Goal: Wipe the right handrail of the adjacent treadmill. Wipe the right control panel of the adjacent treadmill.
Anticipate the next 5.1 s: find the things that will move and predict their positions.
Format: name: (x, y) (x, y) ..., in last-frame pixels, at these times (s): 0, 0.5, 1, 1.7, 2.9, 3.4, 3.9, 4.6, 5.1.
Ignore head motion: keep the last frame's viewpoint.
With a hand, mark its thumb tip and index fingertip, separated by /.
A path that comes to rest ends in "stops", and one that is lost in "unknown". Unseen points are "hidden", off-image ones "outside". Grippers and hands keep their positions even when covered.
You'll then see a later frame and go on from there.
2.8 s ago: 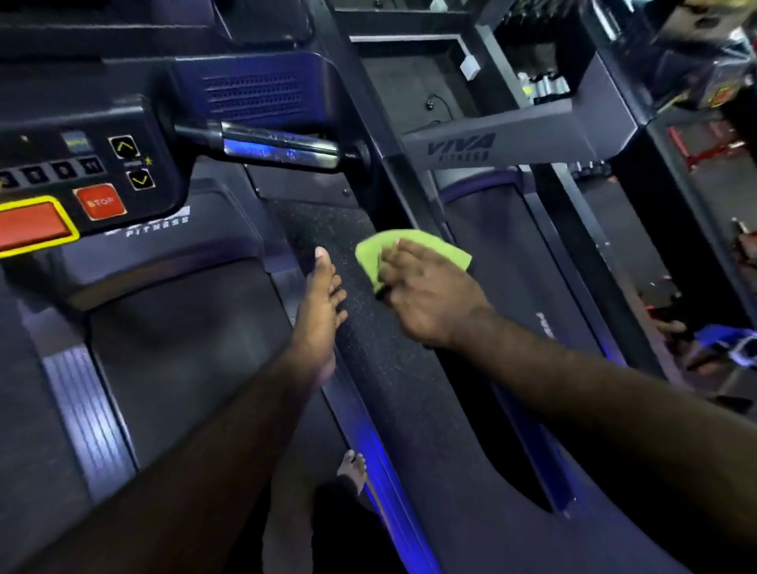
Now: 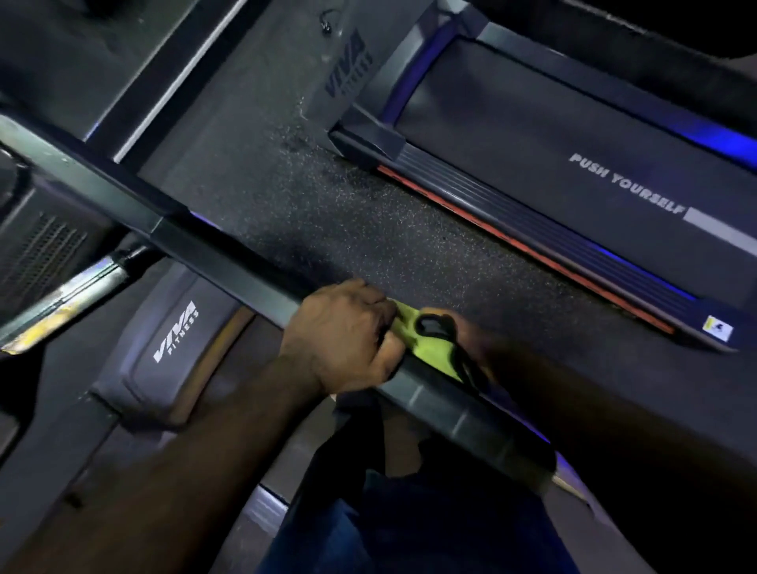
lime-green cleaning cloth with black trim: hidden hidden (246, 238) (128, 209) outside (9, 127) outside (26, 152) outside
left hand: (392, 330)/(372, 333) (235, 280)/(210, 241) (233, 282)/(211, 243) (57, 310)/(14, 272) outside outside (7, 306)/outside outside outside

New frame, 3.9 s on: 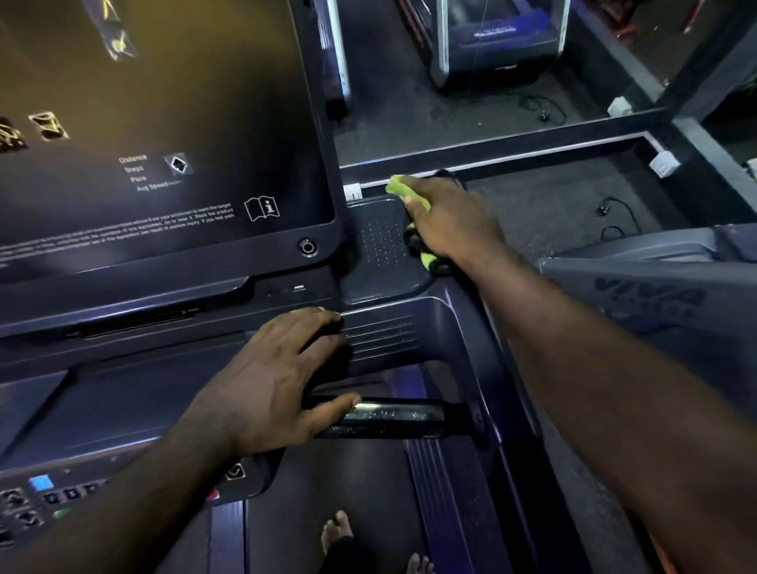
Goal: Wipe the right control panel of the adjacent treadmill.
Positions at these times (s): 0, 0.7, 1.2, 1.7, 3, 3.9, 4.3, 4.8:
lime-green cleaning cloth with black trim: (421, 215) (459, 279) (441, 313) (386, 211) (385, 230) (406, 203) (385, 203) (382, 215)
left hand: (353, 397)/(339, 341) (357, 409)/(336, 362) (345, 394)/(310, 362) (349, 383)/(321, 346) (340, 381)/(308, 356) (336, 374)/(304, 366) (331, 366)/(298, 369) (309, 365)/(313, 370)
right hand: (407, 196)/(405, 174) (451, 297)/(461, 253) (446, 319)/(443, 271) (346, 228)/(345, 192) (353, 268)/(345, 238) (341, 189)/(346, 192) (368, 225)/(387, 197) (367, 243)/(363, 207)

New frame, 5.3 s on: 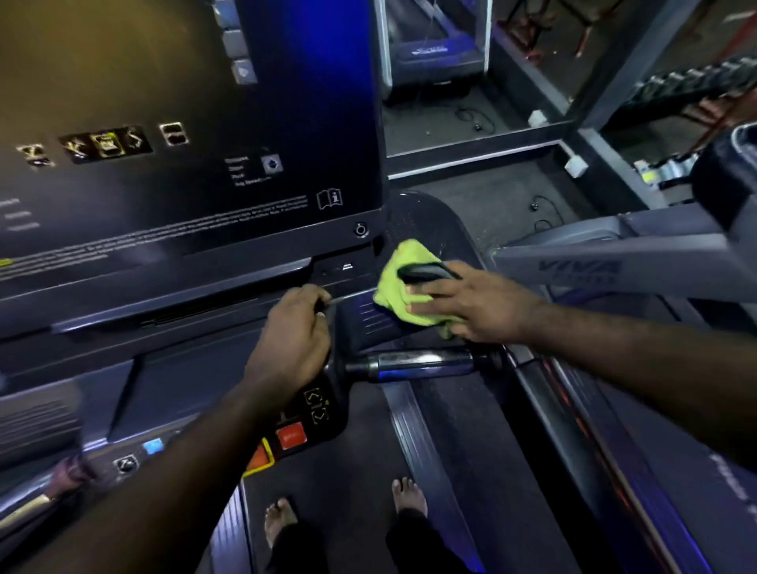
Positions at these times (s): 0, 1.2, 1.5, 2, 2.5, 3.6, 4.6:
lime-green cleaning cloth with black trim: (414, 284) (395, 339) (398, 344) (399, 345) (398, 334) (430, 294) (341, 324)
left hand: (331, 319)/(332, 308) (384, 386)/(333, 283) (386, 388)/(334, 279) (383, 389)/(333, 283) (385, 388)/(351, 306) (385, 352)/(315, 321) (337, 410)/(321, 308)
right hand: (446, 323)/(410, 305) (375, 327)/(351, 328) (386, 319)/(352, 337) (407, 323)/(417, 327) (377, 319)/(347, 321) (448, 324)/(429, 327) (365, 332)/(347, 306)

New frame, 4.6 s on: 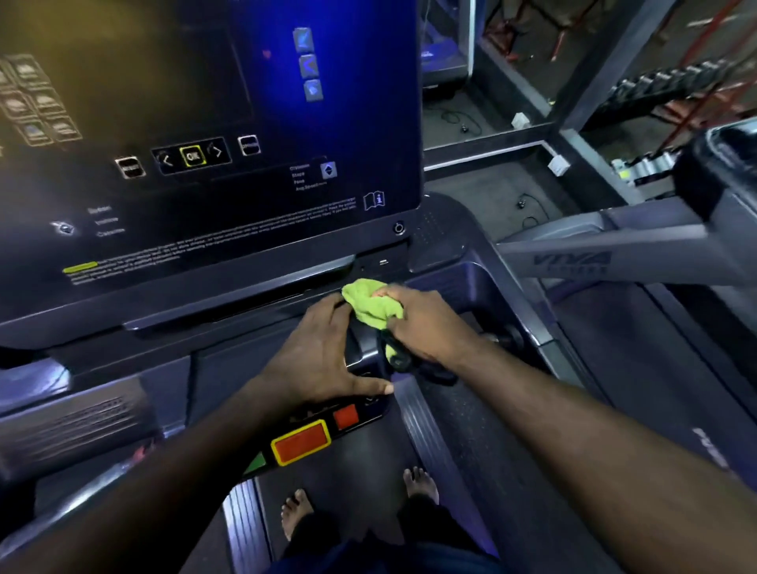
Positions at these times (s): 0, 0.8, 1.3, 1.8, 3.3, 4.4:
lime-green cleaning cloth with black trim: (381, 315) (435, 328) (438, 328) (475, 325) (452, 352) (475, 344)
left hand: (393, 390)/(364, 301) (420, 395)/(405, 326) (428, 333)/(403, 286) (419, 330)/(408, 295) (422, 319)/(414, 294) (420, 371)/(421, 339)
right hand: (405, 321)/(384, 298) (452, 343)/(439, 319) (451, 343)/(450, 325) (461, 335)/(467, 324) (457, 311)/(457, 320) (483, 321)/(472, 318)

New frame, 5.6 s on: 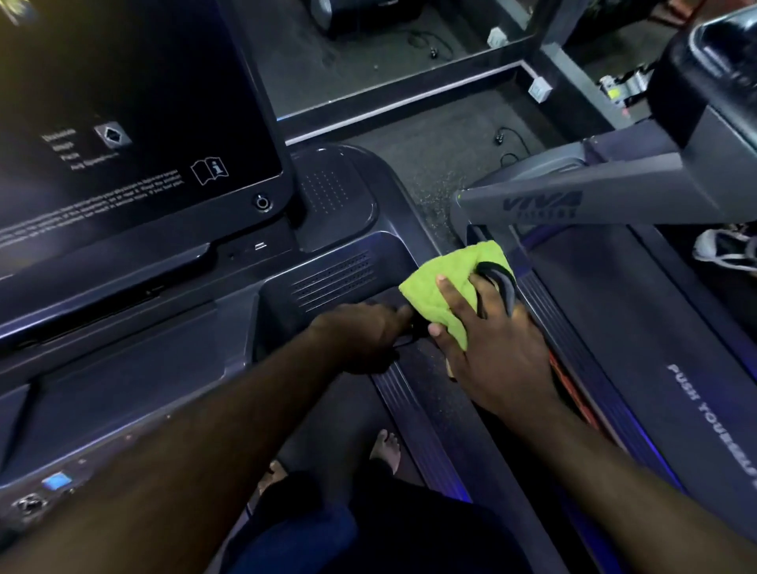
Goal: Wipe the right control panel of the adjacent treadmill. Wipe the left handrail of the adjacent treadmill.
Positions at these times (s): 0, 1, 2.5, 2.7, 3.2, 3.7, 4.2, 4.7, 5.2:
lime-green cleaning cloth with black trim: (459, 290) (381, 168) outside outside outside outside outside outside outside
left hand: (390, 357)/(402, 315) (394, 346)/(386, 324) outside outside outside outside outside outside outside
right hand: (425, 321)/(441, 269) (365, 174)/(375, 144) outside outside unknown

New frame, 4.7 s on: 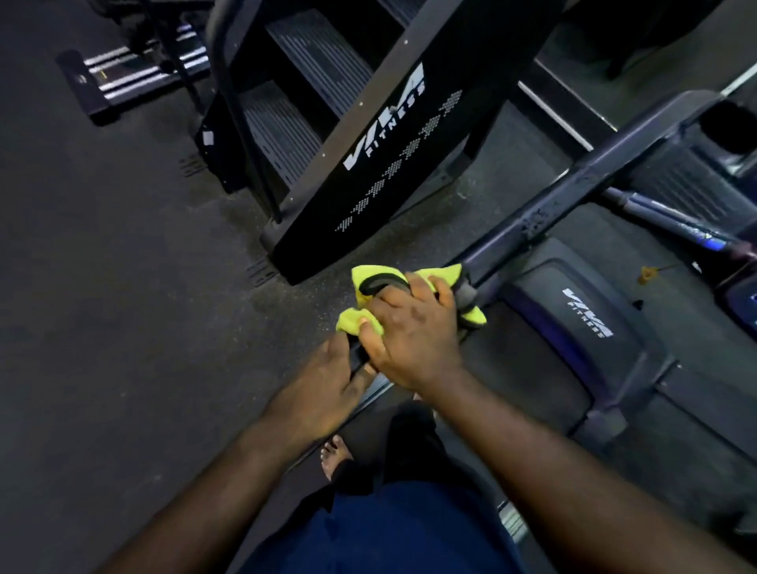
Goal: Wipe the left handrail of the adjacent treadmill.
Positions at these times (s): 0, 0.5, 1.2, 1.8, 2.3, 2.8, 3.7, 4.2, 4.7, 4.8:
lime-green cleaning cloth with black trim: (402, 298) (484, 242) (580, 167) (505, 284) (488, 294) (455, 322) (386, 367) (374, 305) (361, 313) (392, 288)
left hand: (380, 365)/(361, 352) (453, 325)/(421, 284) (468, 288)/(457, 256) (459, 281)/(457, 262) (456, 282)/(453, 261) (456, 281)/(453, 260) (363, 315)/(372, 310) (303, 270)/(313, 285) (289, 249)/(311, 273) (306, 241)/(323, 264)
right hand: (362, 328)/(369, 316) (452, 259)/(456, 251) (548, 170)/(555, 170) (512, 270)/(518, 270) (503, 263)/(520, 259) (469, 305)/(485, 298) (420, 342)/(390, 337) (323, 340)/(348, 339) (327, 324)/(364, 318) (367, 292)/(402, 282)

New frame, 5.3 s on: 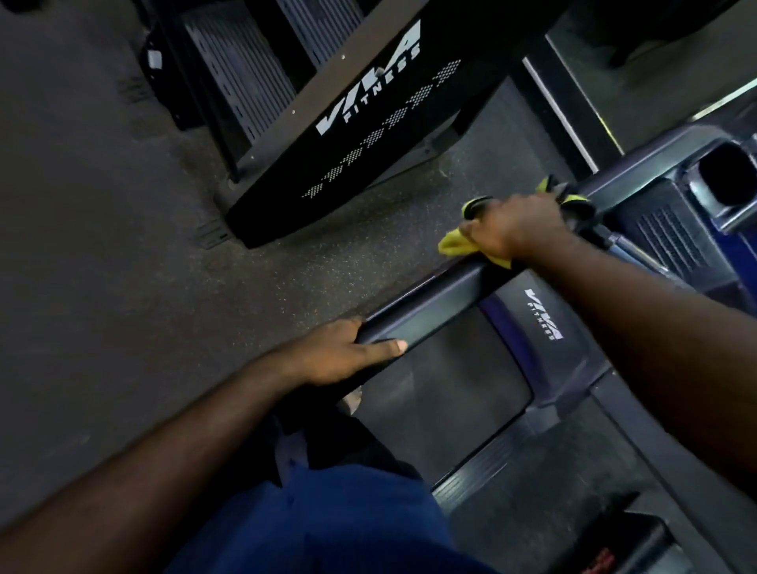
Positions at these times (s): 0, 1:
lime-green cleaning cloth with black trim: (509, 225) (490, 312)
left hand: (406, 341)/(382, 337) (408, 325)/(378, 334)
right hand: (449, 227)/(480, 227) (449, 310)/(494, 301)

